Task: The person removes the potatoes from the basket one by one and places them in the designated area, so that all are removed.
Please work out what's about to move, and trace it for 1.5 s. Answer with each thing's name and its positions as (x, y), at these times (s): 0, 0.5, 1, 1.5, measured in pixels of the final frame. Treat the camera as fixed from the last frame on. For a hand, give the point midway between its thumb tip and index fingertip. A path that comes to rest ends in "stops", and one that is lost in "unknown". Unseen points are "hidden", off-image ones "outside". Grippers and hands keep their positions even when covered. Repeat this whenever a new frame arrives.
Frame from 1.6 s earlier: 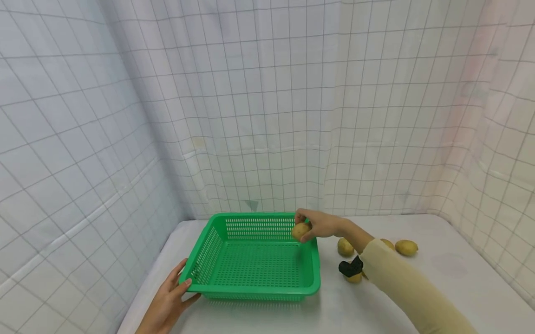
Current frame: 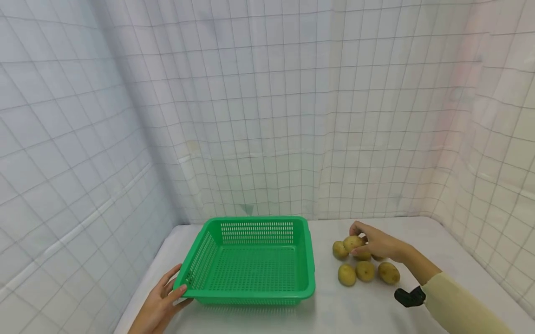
yellow potato: (354, 244) (378, 252) (408, 263) (413, 273)
right hand: (342, 244) (365, 253) (395, 262) (401, 271)

